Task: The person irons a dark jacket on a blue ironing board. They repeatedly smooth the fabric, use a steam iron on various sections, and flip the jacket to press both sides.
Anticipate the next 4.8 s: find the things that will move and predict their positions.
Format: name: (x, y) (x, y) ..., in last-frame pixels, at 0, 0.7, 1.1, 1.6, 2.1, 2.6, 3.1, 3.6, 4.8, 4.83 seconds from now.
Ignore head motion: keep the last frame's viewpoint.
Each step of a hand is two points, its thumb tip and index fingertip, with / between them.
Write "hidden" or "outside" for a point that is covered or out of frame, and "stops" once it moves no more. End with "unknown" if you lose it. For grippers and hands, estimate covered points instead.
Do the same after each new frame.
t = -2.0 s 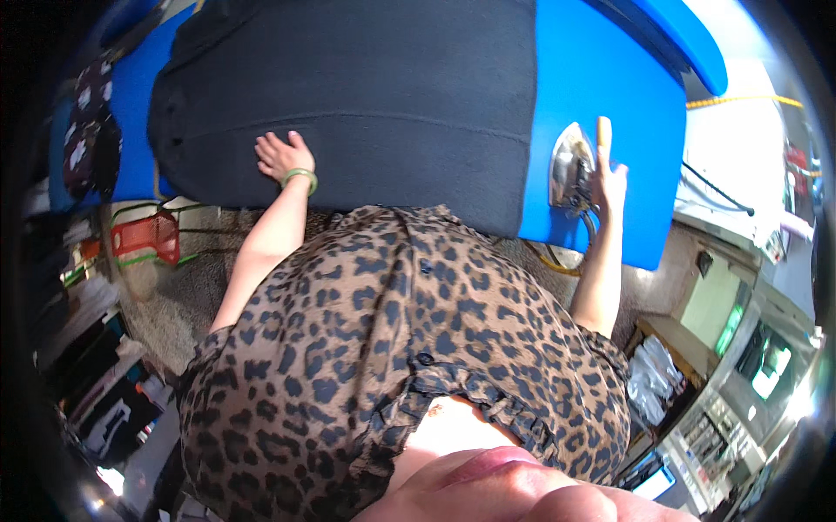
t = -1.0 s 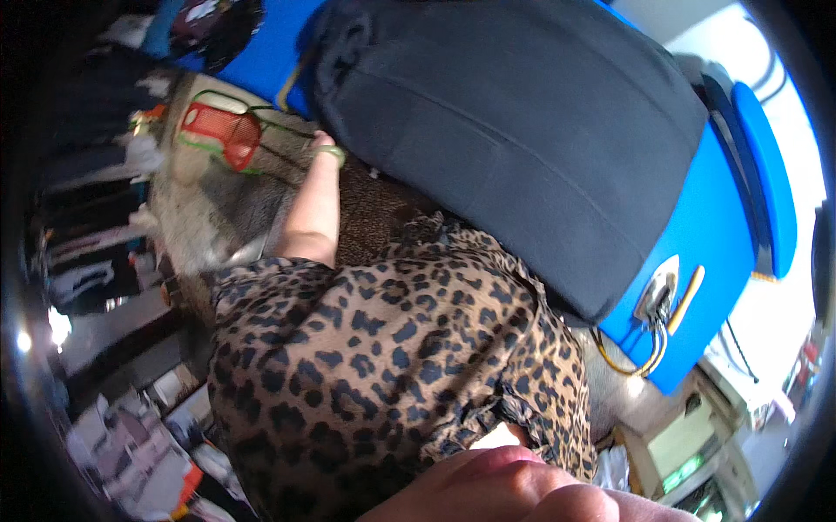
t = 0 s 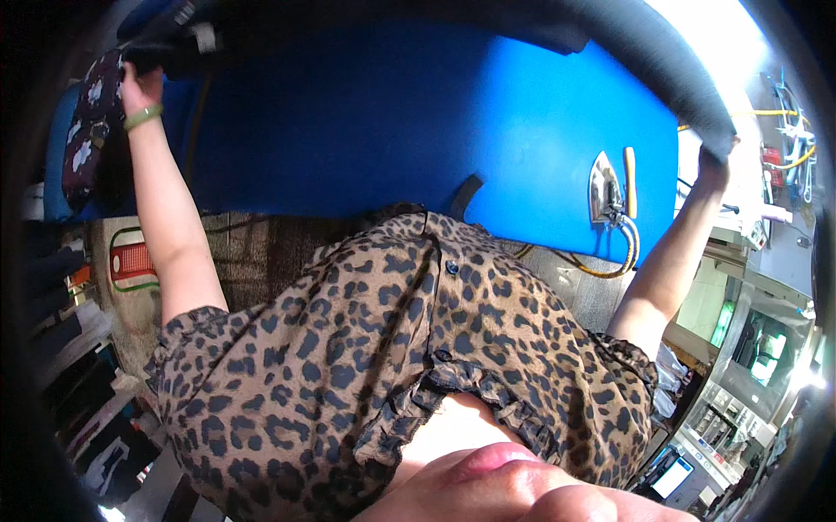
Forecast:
dark jacket: (425, 13) (415, 96) (413, 105) (424, 90) (419, 126) (429, 140) (429, 128) (425, 117) (423, 66) (423, 66)
left hand: (129, 63)/(141, 49) (248, 147)/(242, 156) (219, 162)/(218, 169) (271, 113)/(258, 97) (276, 110)/(266, 94) (385, 110)/(395, 86) (450, 153)/(451, 107) (471, 252)/(489, 240) (426, 129)/(445, 106) (419, 143)/(438, 119)
right hand: (725, 147)/(726, 133) (606, 195)/(613, 205) (628, 218)/(635, 224) (545, 124)/(565, 109) (629, 120)/(636, 140) (636, 110)/(642, 128) (624, 143)/(633, 160) (608, 187)/(615, 201) (485, 133)/(514, 119) (478, 139)/(505, 123)

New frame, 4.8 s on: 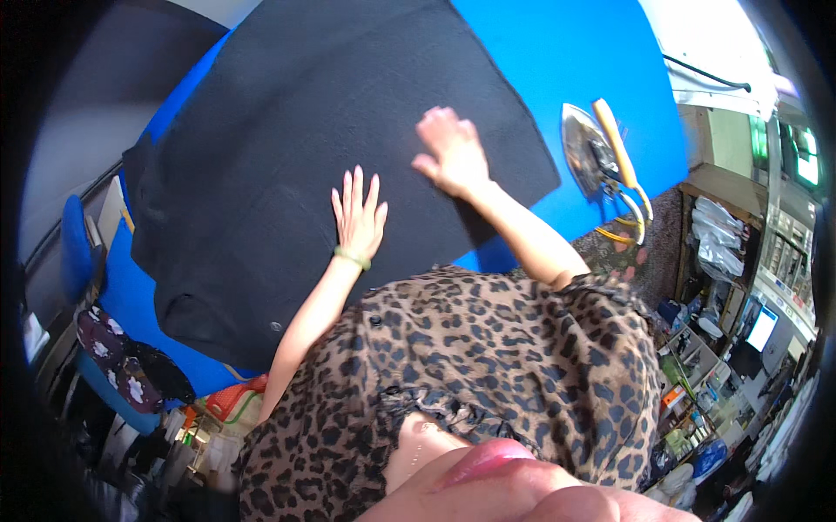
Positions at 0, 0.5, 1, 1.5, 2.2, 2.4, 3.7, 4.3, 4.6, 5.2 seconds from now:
dark jacket: (320, 150) (311, 147) (289, 135) (295, 171) (315, 179) (315, 179) (388, 184) (334, 217) (327, 238) (327, 238)
steam iron with wooden handle: (596, 151) (596, 151) (596, 151) (596, 151) (596, 151) (577, 148) (394, 349) (368, 298) (350, 295) (268, 365)
left hand: (382, 206)/(376, 175) (416, 247)/(421, 216) (419, 218)/(415, 189) (435, 244)/(428, 210) (452, 239)/(452, 209) (426, 230)/(410, 204) (314, 300)/(317, 305) (269, 294)/(262, 297) (278, 214)/(265, 201) (281, 296)/(264, 302)
right hand: (422, 160)/(429, 125) (504, 117)/(523, 121) (446, 53)/(465, 54) (437, 51)/(449, 45) (469, 71)/(487, 49) (544, 79)/(558, 58) (400, 262)/(402, 220) (399, 189)/(414, 150) (385, 174)/(404, 150) (287, 252)/(308, 227)

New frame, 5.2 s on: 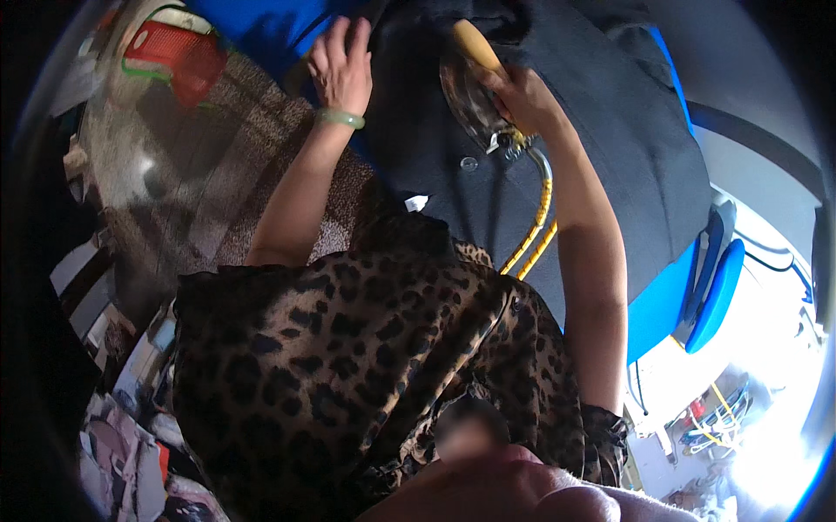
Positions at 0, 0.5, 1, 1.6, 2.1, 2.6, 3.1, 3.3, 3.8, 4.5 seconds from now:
dark jacket: (555, 157) (563, 142) (564, 125) (574, 143) (564, 134) (495, 116) (501, 111) stops
steam iron with wooden handle: (477, 89) (403, 118) (460, 195) (444, 189) (560, 238) (470, 178) (568, 260) (571, 227) (544, 224) (519, 200)
left hand: (368, 52)/(363, 30) (362, 49)/(356, 46) (377, 31)/(369, 36) (369, 46)/(346, 24) (340, 26)/(321, 16) (296, 6)/(277, 5) (412, 95)/(418, 83) (468, 160)/(490, 156) (462, 146)/(470, 146) (424, 75)/(437, 75)
right hand: (478, 74)/(489, 92) (403, 81)/(425, 103) (488, 183)/(518, 158) (454, 157)/(462, 161) (578, 228)/(567, 237) (434, 162)/(443, 163) (579, 255)/(569, 253) (579, 207)/(578, 202) (540, 202)/(542, 203) (497, 167)/(504, 163)

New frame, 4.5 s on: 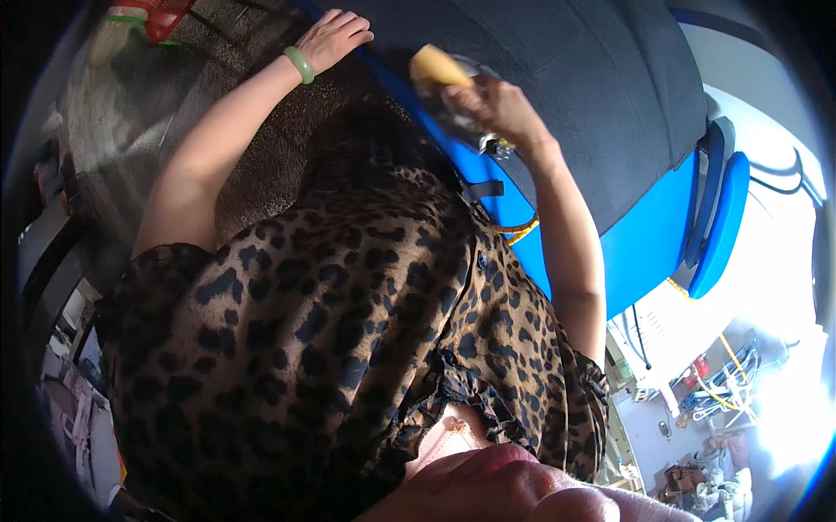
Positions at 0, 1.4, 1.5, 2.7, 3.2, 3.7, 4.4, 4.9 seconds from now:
dark jacket: (575, 72) (575, 72) (575, 72) (507, 42) (509, 42) (493, 52) (471, 50) (463, 31)
steam iron with wooden handle: (460, 98) (528, 154) (523, 162) (571, 155) (515, 43) outside (495, 65) (562, 173)
left hand: (356, 40)/(369, 35) (285, 22)/(294, 17) (286, 22)/(295, 17) (270, 24)/(266, 35) (317, 52)/(313, 49) (321, 69)/(309, 66) (282, 52)/(277, 58) (240, 38)/(241, 52)
right hand: (454, 92)/(472, 93) (534, 169)/(544, 145) (536, 173)/(546, 149) (596, 149)/(595, 148) (531, 12)/(529, 46) outside (494, 54)/(498, 83) (589, 177)/(572, 183)

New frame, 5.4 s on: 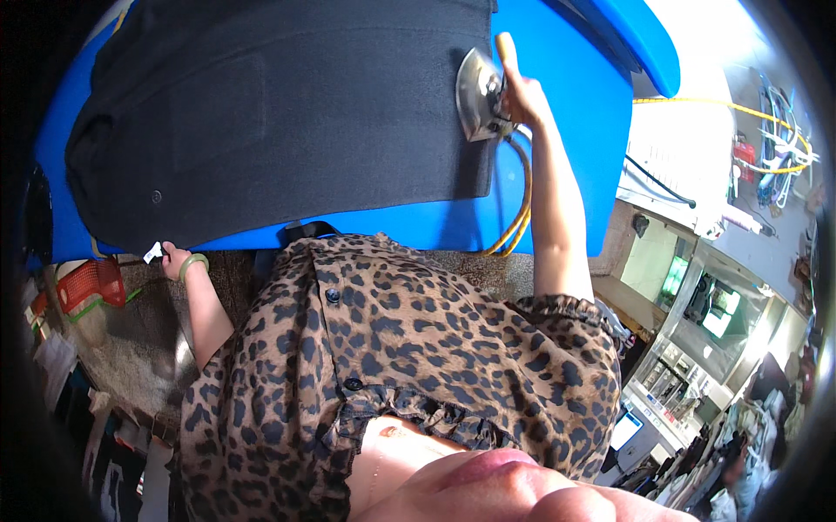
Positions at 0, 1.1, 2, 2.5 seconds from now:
dark jacket: (287, 104) (317, 24) (405, 100) (364, 99)
steam iron with wooden handle: (487, 91) (402, 116) (367, 85) (476, 108)
left hand: (163, 239)/(171, 247) (185, 131)/(188, 140) (226, 123)/(231, 118) (152, 70)/(172, 58)
right hand: (509, 66)/(507, 90) (397, 98)/(411, 107) (360, 60)/(381, 85) (504, 91)/(497, 114)

